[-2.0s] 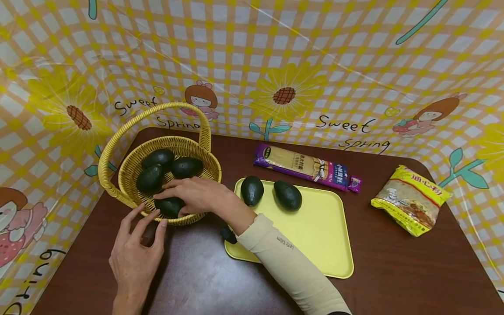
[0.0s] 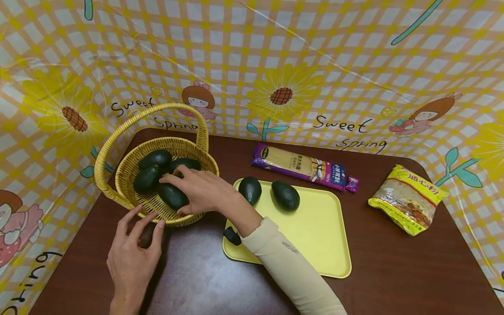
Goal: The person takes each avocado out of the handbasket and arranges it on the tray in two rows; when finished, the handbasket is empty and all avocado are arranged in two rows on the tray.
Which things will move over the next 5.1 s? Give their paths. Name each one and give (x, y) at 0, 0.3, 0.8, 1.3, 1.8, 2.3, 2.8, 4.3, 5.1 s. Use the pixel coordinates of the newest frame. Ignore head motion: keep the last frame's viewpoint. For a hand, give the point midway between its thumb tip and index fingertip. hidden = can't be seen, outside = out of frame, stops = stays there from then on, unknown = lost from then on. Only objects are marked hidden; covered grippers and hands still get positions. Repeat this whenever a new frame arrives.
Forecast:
dark green avocado: (172, 196) (174, 195) (175, 193) (180, 192) (186, 189) (195, 190) (206, 188) (243, 188) (258, 185)
right hand: (185, 198) (186, 197) (188, 194) (192, 193) (198, 193) (207, 192) (217, 190) (251, 190) (268, 189)

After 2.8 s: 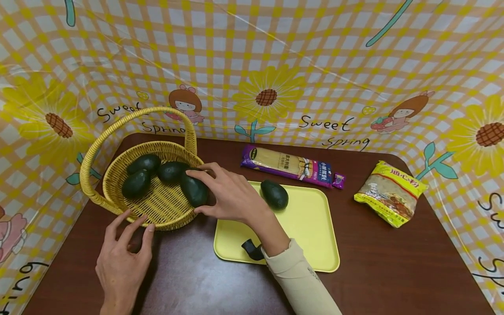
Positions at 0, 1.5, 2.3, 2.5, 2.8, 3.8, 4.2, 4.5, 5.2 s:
dark green avocado: (194, 189) (231, 187) (245, 184) (250, 184) (256, 184) (278, 183) (287, 183) (293, 185) (300, 186)
right hand: (206, 191) (239, 189) (256, 188) (261, 188) (266, 188) (290, 186) (298, 187) (305, 188) (310, 189)

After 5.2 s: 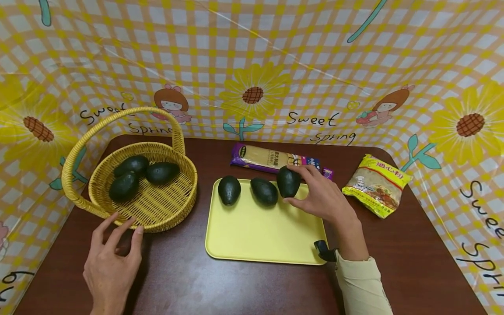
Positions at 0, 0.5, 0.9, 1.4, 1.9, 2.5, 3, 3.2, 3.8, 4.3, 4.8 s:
dark green avocado: (288, 182) (288, 184) (287, 186) (286, 188) (286, 190) (287, 193) (285, 194) stops
right hand: (299, 184) (299, 186) (298, 188) (297, 190) (296, 192) (296, 193) (293, 191) (291, 190) (281, 187) (266, 188) (251, 189)

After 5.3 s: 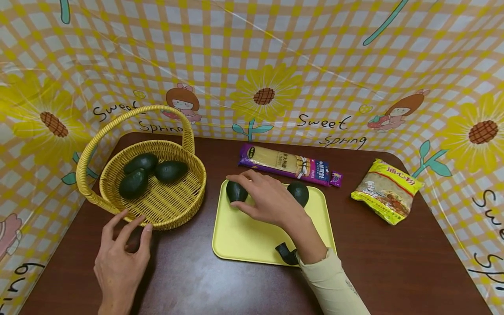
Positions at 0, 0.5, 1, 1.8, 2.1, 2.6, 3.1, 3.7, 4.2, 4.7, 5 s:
right hand: (243, 191) (227, 196) (209, 198) (188, 196) (182, 192) (172, 187) (162, 186) (154, 185) (152, 184) (145, 185) (142, 187)

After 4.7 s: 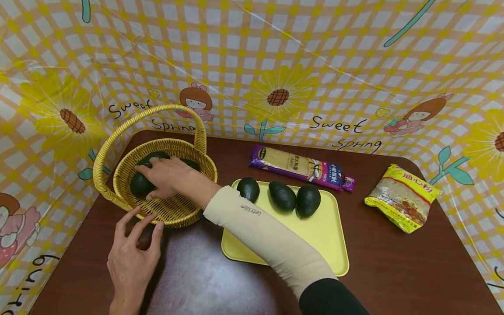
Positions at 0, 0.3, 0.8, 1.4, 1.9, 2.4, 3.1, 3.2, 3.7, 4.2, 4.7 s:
dark green avocado: (143, 184) (139, 187) (138, 189) (141, 194) (142, 195) (148, 193) (158, 193) (160, 192) (168, 192) (170, 193) (174, 194)
right hand: (157, 183) (154, 185) (153, 188) (154, 193) (155, 193) (160, 190) (170, 192) (171, 192) (180, 192) (180, 193) (185, 195)

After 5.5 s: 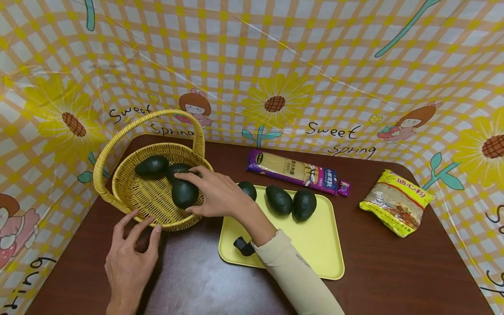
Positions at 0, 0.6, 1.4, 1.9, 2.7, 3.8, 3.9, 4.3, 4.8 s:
dark green avocado: (184, 192) (192, 192) (198, 195) (203, 199) (211, 206) (228, 218) (229, 219) (233, 224) (233, 229)
right hand: (196, 193) (204, 192) (210, 195) (215, 199) (223, 207) (239, 219) (241, 220) (244, 225) (244, 231)

